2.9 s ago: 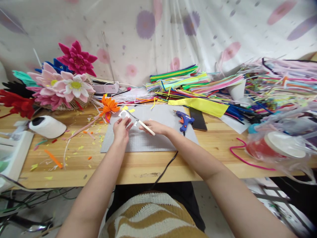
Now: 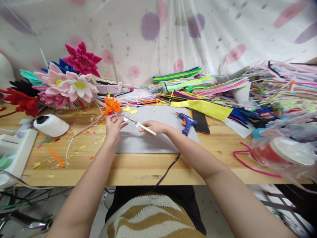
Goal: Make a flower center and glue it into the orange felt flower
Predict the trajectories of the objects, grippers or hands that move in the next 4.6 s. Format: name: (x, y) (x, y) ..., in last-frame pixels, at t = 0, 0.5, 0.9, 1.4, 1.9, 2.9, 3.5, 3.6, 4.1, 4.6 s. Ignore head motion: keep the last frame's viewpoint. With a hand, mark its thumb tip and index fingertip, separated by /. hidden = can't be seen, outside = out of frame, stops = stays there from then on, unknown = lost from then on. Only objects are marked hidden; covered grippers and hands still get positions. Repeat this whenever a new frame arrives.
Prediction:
white-handled scissors: (140, 125) (129, 120) (151, 105) (155, 111) (154, 112) (150, 117) (150, 118) (151, 118) (150, 119) (142, 119)
small white felt piece: (125, 119) (107, 118) (123, 119) (146, 118) (142, 119) (139, 118) (139, 118) (139, 119) (135, 119) (125, 118)
left hand: (124, 117)/(116, 115) (106, 117)/(97, 117) (123, 118)/(114, 116) (146, 117)/(139, 114) (142, 118)/(135, 116) (142, 117)/(134, 114) (143, 117)/(135, 113) (143, 117)/(136, 112) (139, 119)/(131, 112) (131, 120)/(122, 112)
right hand: (138, 132)/(143, 133) (125, 125)/(134, 126) (154, 112)/(157, 110) (158, 110)/(157, 107) (161, 113)/(159, 109) (148, 125)/(153, 117) (149, 125)/(155, 117) (149, 125)/(155, 117) (147, 126)/(153, 118) (140, 127)/(147, 118)

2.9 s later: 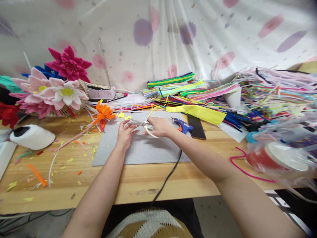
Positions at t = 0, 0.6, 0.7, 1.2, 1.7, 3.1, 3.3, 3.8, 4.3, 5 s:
white-handled scissors: (145, 125) (145, 126) (146, 126) (145, 127) (136, 128) (143, 128) (143, 128) (142, 124) (153, 119) (154, 118)
small white felt piece: (134, 126) (134, 126) (134, 127) (128, 127) (119, 127) (127, 129) (128, 129) (124, 130) (133, 124) (146, 129)
left hand: (136, 125)/(129, 121) (138, 126)/(129, 121) (138, 125)/(130, 120) (133, 127)/(125, 120) (124, 129)/(115, 120) (128, 128)/(121, 125) (128, 128)/(121, 125) (124, 128)/(116, 125) (135, 124)/(133, 121) (147, 129)/(145, 127)
right hand: (143, 133)/(148, 124) (144, 133)/(150, 124) (144, 133)/(150, 124) (142, 135)/(149, 125) (135, 136)/(142, 125) (143, 138)/(147, 129) (143, 138)/(147, 128) (141, 130)/(147, 124) (156, 122)/(158, 118) (147, 129)/(147, 130)

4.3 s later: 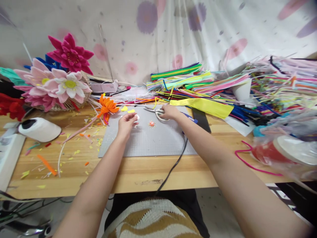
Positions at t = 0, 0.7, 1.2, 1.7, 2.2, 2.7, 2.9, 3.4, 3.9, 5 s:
small white felt piece: (137, 117) (150, 122) (151, 121) (143, 116) (143, 117) (146, 118) (147, 120) (147, 123) stops
blue hot glue gun: (191, 119) (191, 119) (191, 119) (187, 120) (186, 119) (191, 108) (184, 111) (173, 120) (170, 122) (170, 122)
left hand: (139, 116)/(136, 114) (152, 121)/(149, 120) (153, 123)/(153, 119) (145, 118)/(144, 115) (145, 118)/(143, 115) (148, 119)/(146, 116) (149, 120)/(149, 118) (148, 123)/(148, 121) stops
right hand: (159, 115)/(162, 111) (150, 122)/(151, 123) (153, 121)/(153, 123) (174, 114)/(180, 112) (184, 123)/(193, 113) (186, 113)/(193, 111) (177, 116)/(180, 115) (167, 124)/(168, 127) (165, 126)/(169, 131) (164, 127)/(169, 130)

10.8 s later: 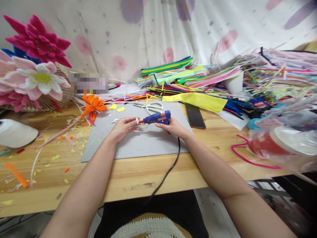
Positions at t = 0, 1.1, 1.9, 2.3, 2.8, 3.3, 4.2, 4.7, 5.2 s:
blue hot glue gun: (160, 118) (187, 104) (177, 107) stops
left hand: (139, 121)/(140, 119) (137, 120)/(138, 117) (134, 116)/(132, 113) (140, 119)/(142, 115) (140, 123)/(143, 97) (140, 127)/(148, 101) (128, 119)/(131, 105) (130, 123)/(134, 104) (133, 126)/(140, 106)
right hand: (155, 125)/(157, 125) (177, 105)/(176, 111) (173, 109)/(182, 102) (157, 114)/(157, 106) (144, 122)/(143, 120) (145, 125)/(142, 125) (144, 122)/(144, 117) stops

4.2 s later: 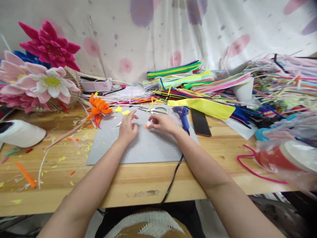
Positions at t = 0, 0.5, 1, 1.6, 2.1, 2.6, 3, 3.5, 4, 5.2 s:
left hand: (134, 123)/(137, 109) (135, 128)/(140, 109) (138, 130)/(146, 111) (138, 130)/(147, 115) (138, 129)/(145, 116) (137, 130)/(143, 115) (137, 131)/(145, 115) (139, 131)/(146, 116) (138, 131)/(146, 117) (137, 129)/(143, 119)
right hand: (149, 127)/(149, 122) (149, 127)/(148, 123) (147, 127)/(148, 124) (153, 124)/(150, 119) (154, 126)/(151, 125) (155, 127)/(150, 126) (156, 126)/(150, 125) (155, 126)/(151, 126) stops

